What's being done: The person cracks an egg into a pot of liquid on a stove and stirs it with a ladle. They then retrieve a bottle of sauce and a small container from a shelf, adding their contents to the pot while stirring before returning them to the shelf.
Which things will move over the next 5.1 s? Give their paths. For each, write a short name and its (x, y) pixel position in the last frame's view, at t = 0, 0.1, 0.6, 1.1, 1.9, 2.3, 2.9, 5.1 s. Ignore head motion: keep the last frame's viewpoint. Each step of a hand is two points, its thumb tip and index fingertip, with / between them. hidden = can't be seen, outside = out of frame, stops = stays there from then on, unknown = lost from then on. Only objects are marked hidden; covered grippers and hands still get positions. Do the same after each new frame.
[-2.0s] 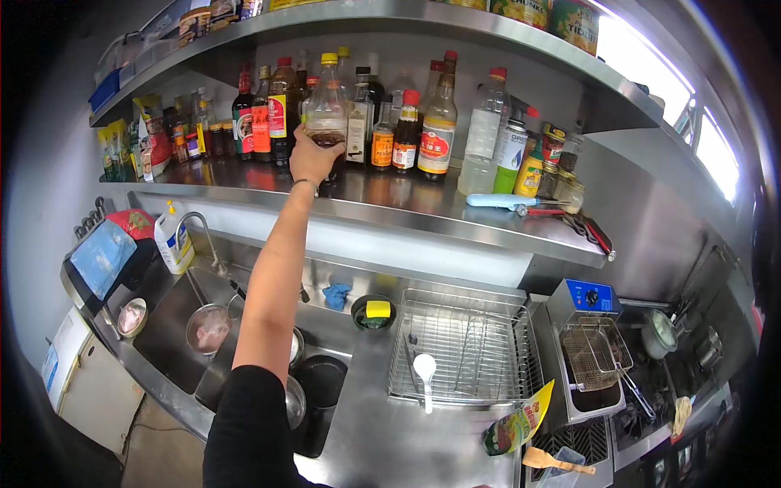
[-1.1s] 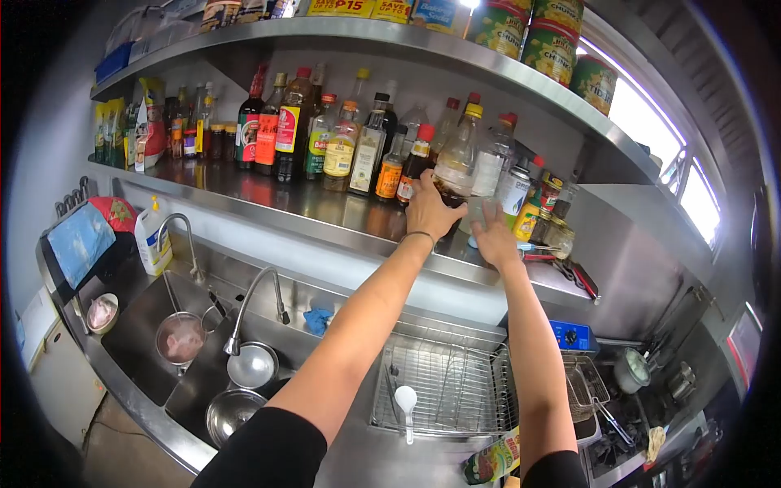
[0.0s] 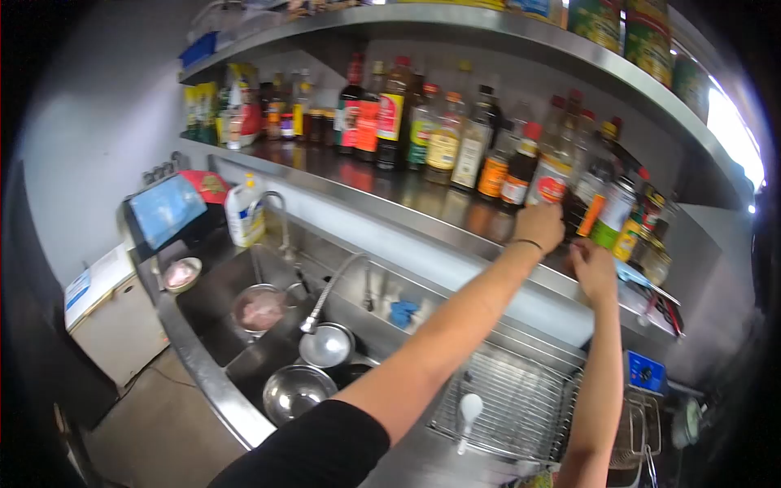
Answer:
thin red-handled utensil: hidden hidden hidden (498, 438) (525, 435) (633, 292) (631, 284) (631, 284)
left hand: (560, 220)/(554, 214) (559, 216)/(554, 209) (495, 200)/(487, 196) (501, 198)/(489, 194) (499, 197)/(488, 196) stops
right hand: (574, 246)/(576, 241) (577, 253)/(580, 253) (622, 261)/(616, 258) (517, 424)/(518, 424) (544, 431)/(540, 430) (653, 301)/(647, 288) (506, 408)/(511, 397) unknown

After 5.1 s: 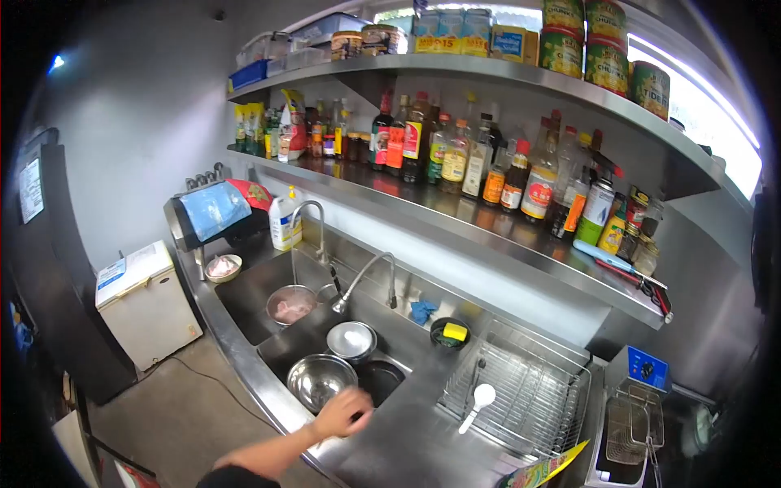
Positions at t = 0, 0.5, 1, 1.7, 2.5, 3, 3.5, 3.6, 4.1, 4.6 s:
small glass spice bottle: hidden hidden hidden (316, 146) (316, 146) (316, 143) (303, 151) (300, 153) (176, 301) (174, 483)
orange flip-top cap: hidden hidden hidden hidden (285, 134) (311, 136) (299, 140) (297, 141) (172, 279) outside

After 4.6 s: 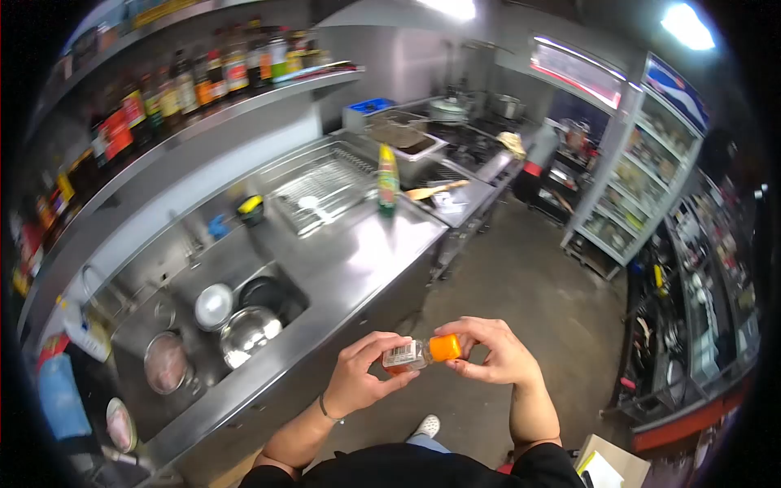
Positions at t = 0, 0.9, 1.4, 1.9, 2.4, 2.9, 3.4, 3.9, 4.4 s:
small glass spice bottle: (406, 356) (574, 238) (581, 214) (572, 173) (545, 129) (521, 96) (508, 92) stops
orange flip-top cap: (444, 348) (590, 235) (591, 210) (579, 169) (551, 124) (528, 94) (515, 90) stops
left hand: (416, 369)/(408, 337) (579, 235)/(582, 228) (587, 211)/(586, 209) (578, 171)/(574, 169) (552, 127)/(547, 123) (526, 96)/(523, 94) (514, 91)/(510, 90) stops
right hand: (451, 360)/(441, 329) (592, 235)/(593, 231) (594, 210)/(593, 209) (581, 169)/(582, 171) (569, 165)/(571, 167) (554, 149)/(554, 150) (541, 129)/(539, 130) (536, 122)/(534, 123) (535, 119)/(534, 119)

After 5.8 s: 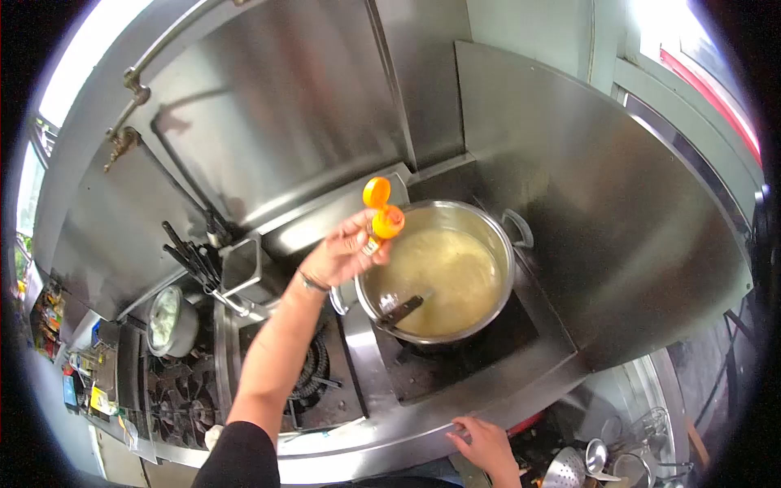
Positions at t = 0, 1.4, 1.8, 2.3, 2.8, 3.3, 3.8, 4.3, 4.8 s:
small glass spice bottle: (376, 238) (359, 356) (346, 358) (318, 373) (313, 388) (286, 411) (283, 413) (292, 401) (338, 261)
orange flip-top cap: (387, 221) (363, 336) (358, 336) (332, 382) (324, 395) (297, 433) (303, 437) (305, 412) (371, 259)
left hand: (362, 232)/(386, 215) (338, 347)/(372, 320) (322, 350)/(353, 319) (324, 398)/(336, 353) (306, 399)/(332, 361) (262, 426)/(288, 401) (270, 432)/(290, 405) (287, 423)/(308, 380) (346, 271)/(339, 245)
right hand: (449, 433)/(457, 419) (356, 370)/(350, 310) (372, 360)/(353, 302) (360, 400)/(333, 380) (343, 403)/(324, 390) (366, 435)/(347, 422) (381, 428)/(373, 415) (328, 429)/(295, 422) (431, 415)/(432, 406)

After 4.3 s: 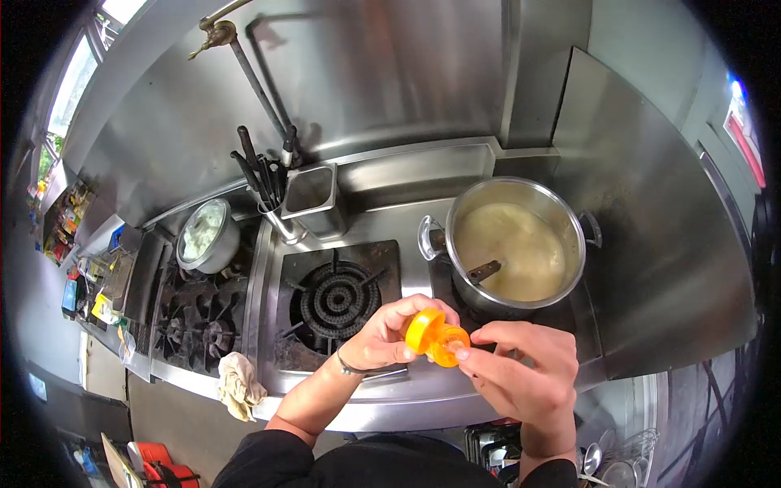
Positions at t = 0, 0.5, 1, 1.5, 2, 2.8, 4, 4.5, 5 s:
small glass spice bottle: (422, 333) (466, 205) (513, 225) (513, 215) (498, 286) (445, 315) (454, 351) (463, 342) (500, 227)
orange flip-top cap: (448, 344) (497, 213) (524, 236) (526, 225) (513, 258) (485, 296) (484, 337) (531, 336) (519, 370)
left hand: (413, 356)/(442, 312) (473, 217)/(469, 191) (517, 220)/(521, 205) (512, 220)/(517, 204) (483, 264)/(510, 268) (446, 322)/(437, 289) (451, 372)/(478, 341) (462, 343)/(476, 318) (485, 228)/(506, 212)
right hand: (473, 362)/(463, 350) (488, 376)/(490, 368) (498, 393)/(500, 385) (516, 385)/(518, 377) (528, 307)/(561, 253) (469, 285)/(486, 282) (506, 347)/(487, 346) (533, 352)/(541, 334) (521, 377)/(527, 365)

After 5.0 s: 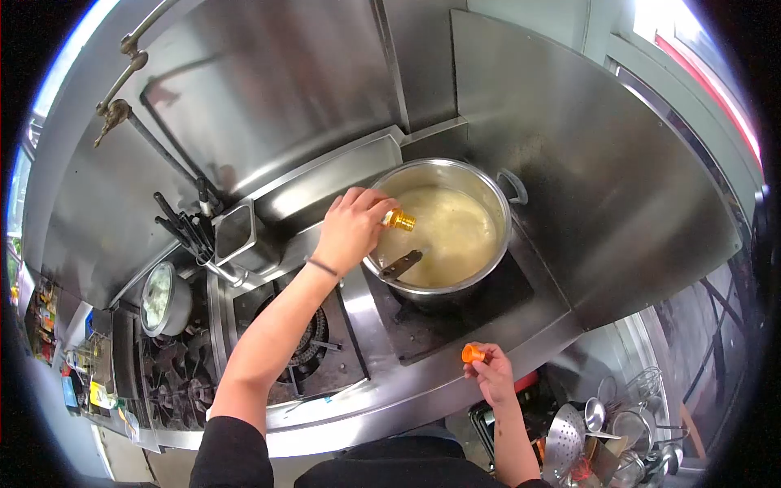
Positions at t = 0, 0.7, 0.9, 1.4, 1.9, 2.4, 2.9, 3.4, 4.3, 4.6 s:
small glass spice bottle: (393, 218) (406, 197) (399, 203) (395, 207) (395, 199) (382, 234) (364, 244) (346, 251) (304, 416) (308, 416)
orange flip-top cap: (472, 354) (478, 343) (486, 289) (491, 265) (484, 231) (391, 219) (368, 225) (354, 231) (297, 395) (303, 395)
ladle with dark handle: (402, 264) (402, 264) (402, 264) (402, 264) (402, 264) (402, 264) (402, 264) (402, 264) (457, 184) (478, 208)
left hand: (379, 224)/(394, 202) (412, 210)/(405, 189) (407, 216)/(402, 196) (387, 205)/(397, 194) (396, 213)/(390, 193) (387, 248)/(391, 221) (374, 256)/(376, 226) (347, 262)/(350, 237) (307, 417)/(306, 395) (309, 417)/(311, 392)
right hand: (476, 360)/(480, 346) (481, 349)/(485, 331) (482, 300)/(489, 275) (491, 272)/(495, 250) (484, 240)/(486, 213) (403, 224)/(388, 201) (380, 214)/(390, 195) (361, 242)/(349, 213) (448, 165)/(462, 163) (485, 174)/(491, 184)

